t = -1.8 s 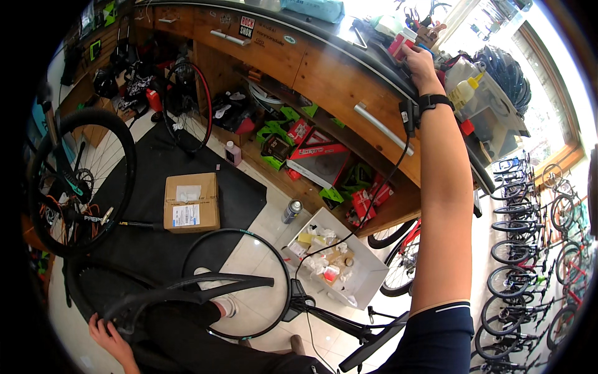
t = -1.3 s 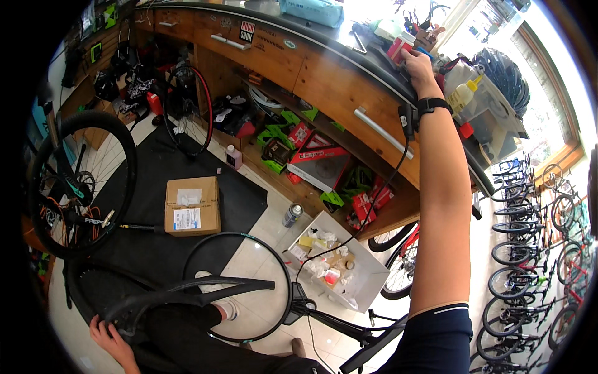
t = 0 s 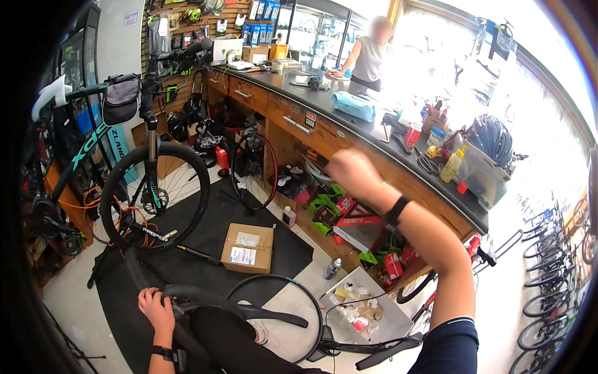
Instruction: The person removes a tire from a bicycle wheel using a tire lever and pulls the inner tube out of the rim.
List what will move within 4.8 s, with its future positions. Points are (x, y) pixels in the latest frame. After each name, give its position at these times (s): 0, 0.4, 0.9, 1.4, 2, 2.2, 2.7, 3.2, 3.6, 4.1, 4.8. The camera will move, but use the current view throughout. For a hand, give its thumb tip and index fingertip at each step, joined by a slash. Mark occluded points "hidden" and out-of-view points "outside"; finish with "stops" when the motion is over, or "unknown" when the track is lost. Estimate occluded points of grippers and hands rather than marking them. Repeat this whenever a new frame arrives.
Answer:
bicycle wheel with black knobby tire: (170, 309) (166, 309) (166, 309) (168, 312) (167, 307) (170, 309) (170, 309) (162, 311) (162, 319) (167, 315) (171, 314)
black rubber inner tube: (224, 303) (231, 302) (231, 290) (263, 248) (268, 230) (271, 244) (204, 210) (191, 270) (215, 313) (220, 308) (219, 309)
left hand: (165, 299)/(161, 297) (192, 273)/(190, 269) (217, 280)/(212, 259) (173, 309)/(154, 291) (176, 316)/(149, 309) (172, 313)/(147, 306) (163, 311)/(139, 304) (159, 308)/(137, 301) (155, 314)/(143, 315) (154, 317)/(150, 312) (166, 319)/(163, 307)
right hand: (335, 166)/(339, 164) (214, 303)/(218, 290) (219, 261)/(215, 254) (281, 167)/(267, 175) (287, 130)/(275, 135) (276, 159)/(270, 170) (169, 82)/(188, 109) (181, 245)/(193, 224) (217, 308)/(220, 303) (217, 300)/(221, 294) (217, 293)/(215, 297)

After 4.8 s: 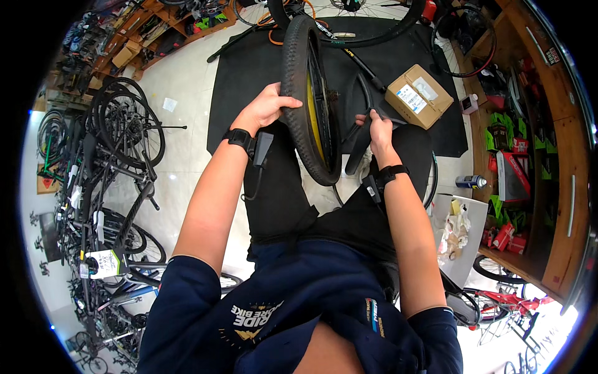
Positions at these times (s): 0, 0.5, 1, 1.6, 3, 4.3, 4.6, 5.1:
bicycle wheel with black knobby tire: (313, 99) (310, 105) (308, 110) (315, 111) (313, 124) (353, 98) (352, 97) (348, 97)
black rubber inner tube: (362, 126) (361, 126) (366, 128) (366, 125) (371, 120) (379, 100) (374, 101) (373, 100)
left hand: (300, 102)/(304, 89) (299, 108)/(292, 110) (278, 81)/(281, 92) (295, 98)/(294, 99) (286, 174)/(286, 162) (334, 86)/(332, 82) stops
right hand: (373, 110)/(365, 112) (365, 112)/(359, 115) (375, 105)/(370, 109) (378, 103)/(370, 106) (389, 93)/(381, 95) (346, 105)/(346, 107) (337, 114)/(333, 110) (331, 119)/(332, 105)

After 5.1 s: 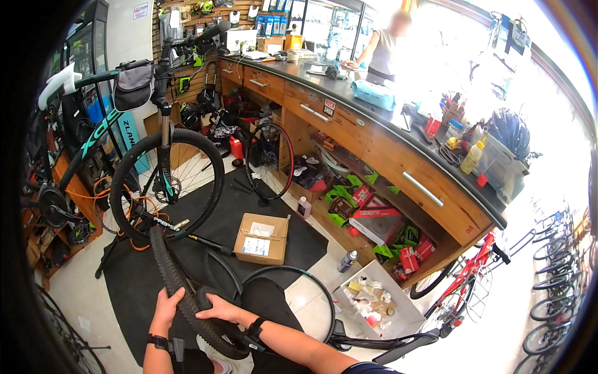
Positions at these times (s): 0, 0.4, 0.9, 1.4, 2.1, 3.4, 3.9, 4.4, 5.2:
bicycle wheel with black knobby tire: (195, 295) (194, 296) (197, 297) (200, 293) (201, 295) (198, 313) (203, 304) (203, 299) (205, 312)
black rubber inner tube: (217, 281) (218, 284) (218, 284) (220, 278) (219, 280) (219, 294) (217, 286) (215, 273) (227, 307)
left hand: (182, 289)/(181, 283) (181, 291)/(178, 286) (190, 293)/(186, 287) (182, 288)/(194, 289) (190, 298)/(198, 298) (164, 269)/(179, 276) (222, 363)/(206, 339) (224, 349)/(215, 333) (191, 287)/(191, 288)
right hand: (198, 315)/(194, 301) (199, 320)/(195, 308) (200, 312)/(197, 301) (200, 297)/(200, 288) (203, 300)/(198, 293) (202, 330)/(194, 320) (192, 285)/(189, 286) (200, 267)/(195, 277) (204, 341)/(204, 324)

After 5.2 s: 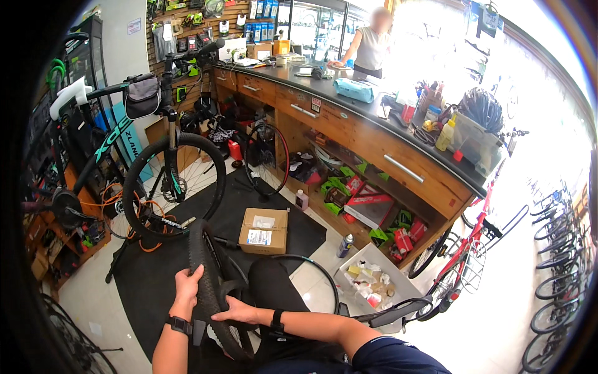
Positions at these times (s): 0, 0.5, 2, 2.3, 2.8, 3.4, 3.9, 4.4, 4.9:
bicycle wheel with black knobby tire: (215, 290) (216, 283) (209, 276) (215, 288) (207, 279) (208, 273) (208, 280) (206, 279) (196, 281)
black rubber inner tube: (235, 285) (234, 279) (224, 266) (224, 258) (225, 285) (226, 268) (226, 268) (233, 280) (247, 235)
left hand: (202, 266)/(202, 269) (223, 334)/(214, 317) (221, 313)/(216, 307) (209, 290)/(208, 288) (191, 260)/(186, 265) (206, 299)/(197, 285) (205, 293)/(199, 285) (193, 293)/(181, 282) (179, 292)/(155, 280)
right hand: (214, 317)/(214, 303) (202, 289)/(203, 283) (199, 270)/(196, 270) (202, 256)/(199, 260) (206, 307)/(206, 301) (196, 273)/(194, 274) (200, 269)/(197, 273) (214, 258)/(216, 267) (243, 204)/(248, 202)

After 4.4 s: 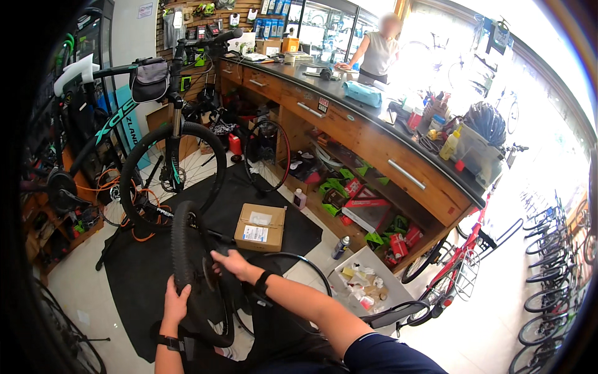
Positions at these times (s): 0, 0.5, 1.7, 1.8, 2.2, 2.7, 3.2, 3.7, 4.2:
bicycle wheel with black knobby tire: (201, 273) (190, 275) (200, 261) (205, 261) (203, 262) (197, 262) (194, 261) stops
black rubber inner tube: (229, 276) (246, 230) (223, 241) (218, 237) (210, 253) (204, 269) (200, 275) stops
left hand: (187, 287)/(175, 275) (172, 285)/(148, 272) (182, 261)/(161, 247) (188, 261)/(171, 246) (179, 264)/(173, 251) (176, 271)/(170, 251) (163, 278)/(155, 259) (157, 281)/(149, 264) (157, 280)/(148, 263)
right hand: (211, 252)/(212, 261) (245, 198)/(250, 197) (205, 247)/(213, 244) (193, 248)/(200, 243) (181, 254)/(187, 249) (271, 182)/(277, 184) (418, 112)/(430, 104) stops

